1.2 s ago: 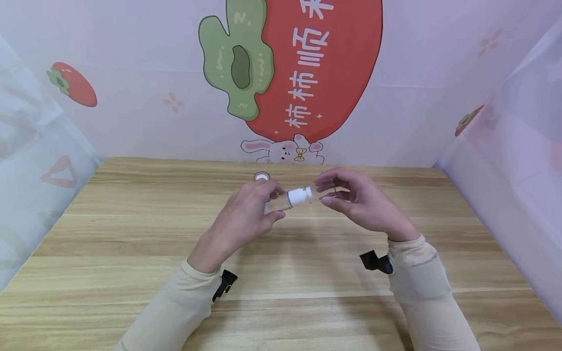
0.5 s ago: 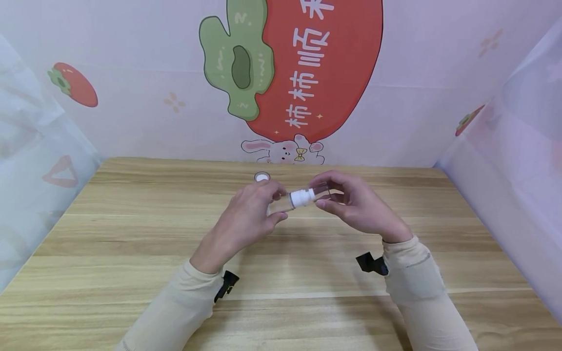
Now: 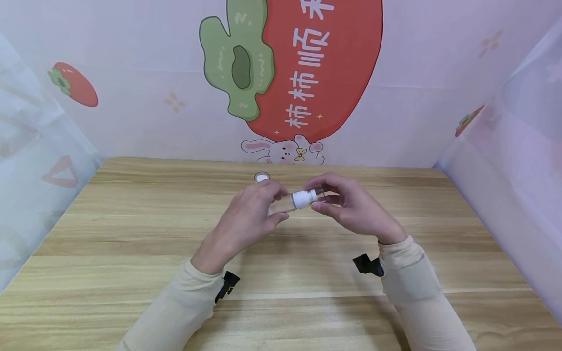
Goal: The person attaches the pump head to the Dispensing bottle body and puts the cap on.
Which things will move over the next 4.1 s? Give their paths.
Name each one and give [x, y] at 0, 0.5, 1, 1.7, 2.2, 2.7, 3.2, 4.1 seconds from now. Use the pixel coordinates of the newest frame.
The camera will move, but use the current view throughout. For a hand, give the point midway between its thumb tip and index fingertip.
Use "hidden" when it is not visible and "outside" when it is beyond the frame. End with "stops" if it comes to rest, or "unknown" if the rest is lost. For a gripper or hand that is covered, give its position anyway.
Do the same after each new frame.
clear dispensing bottle with white pump: [286, 204] [288, 203] [287, 204] [286, 203] [284, 195] [269, 186] [248, 172] [232, 186]
clear plastic bottle cap: [315, 194] [310, 196] [308, 197] [306, 197] [305, 189] [288, 177] [260, 158] [235, 172]
left hand: [284, 208] [286, 207] [287, 210] [287, 209] [282, 202] [264, 193] [247, 177] [230, 188]
right hand: [304, 199] [302, 200] [300, 202] [298, 201] [301, 191] [306, 187] [301, 196] [297, 205]

